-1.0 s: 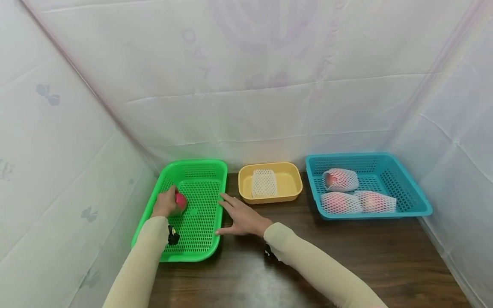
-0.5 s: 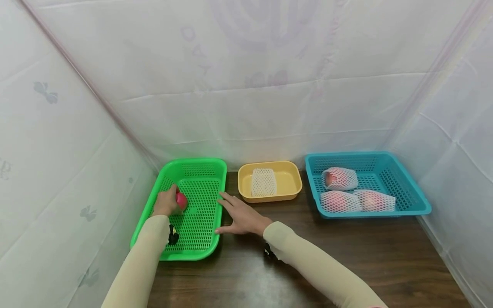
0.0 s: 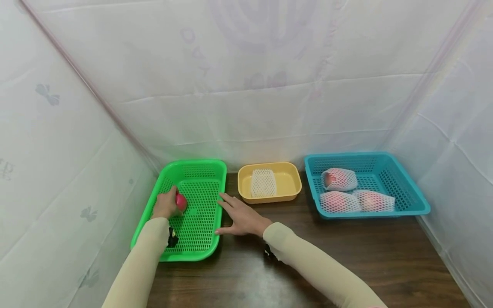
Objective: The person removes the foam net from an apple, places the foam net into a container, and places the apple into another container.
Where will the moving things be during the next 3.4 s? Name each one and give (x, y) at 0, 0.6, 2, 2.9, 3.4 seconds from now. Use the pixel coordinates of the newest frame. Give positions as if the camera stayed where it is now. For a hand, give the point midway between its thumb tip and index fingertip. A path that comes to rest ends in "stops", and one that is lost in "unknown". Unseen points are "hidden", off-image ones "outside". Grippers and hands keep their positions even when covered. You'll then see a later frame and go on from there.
left hand: (173, 205) (174, 200) (198, 181) (223, 180) (236, 181)
right hand: (210, 217) (212, 214) (246, 190) (273, 178) (285, 173)

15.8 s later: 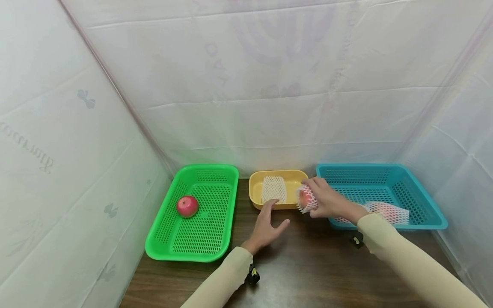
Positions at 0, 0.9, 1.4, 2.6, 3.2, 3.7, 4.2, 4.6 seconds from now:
red apple: (307, 198) (293, 208) (286, 212) (275, 221) (273, 225) stops
white foam net: (307, 198) (292, 209) (285, 213) (274, 222) stops
left hand: (278, 210) (270, 212) (265, 213) (262, 216) (260, 217) stops
right hand: (300, 197) (285, 208) (278, 212) (267, 221) (266, 225) stops

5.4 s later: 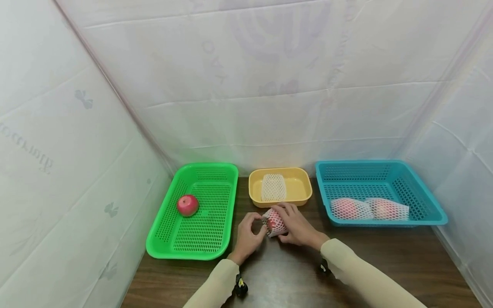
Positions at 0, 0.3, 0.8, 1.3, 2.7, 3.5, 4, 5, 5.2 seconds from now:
red apple: (274, 222) (275, 222) (276, 221) (278, 220) (278, 220) (277, 220) (272, 220) (263, 224) (261, 225)
white foam net: (275, 222) (277, 222) (277, 221) (282, 220) (286, 220) (283, 221) stops
left hand: (259, 224) (261, 226) (263, 222) (267, 220) (271, 219) (271, 220) (266, 222) (258, 224) (255, 226)
right hand: (269, 222) (271, 222) (274, 223) (280, 222) (284, 224) (283, 221) (281, 220) (285, 220) (285, 220)

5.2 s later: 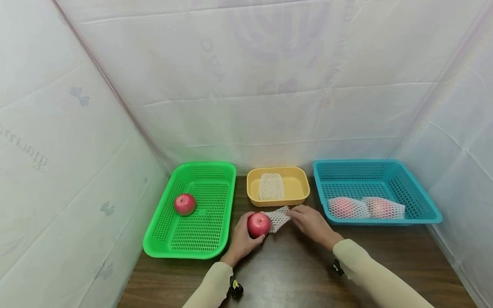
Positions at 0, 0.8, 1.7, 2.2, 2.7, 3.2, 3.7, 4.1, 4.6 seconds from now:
white foam net: (278, 219) (280, 216) (282, 196) (283, 183) (286, 176) (291, 174) (287, 178) (281, 178) (283, 177)
right hand: (283, 219) (286, 212) (288, 193) (288, 184) (287, 177) (289, 178) (284, 182) (276, 183) (278, 180)

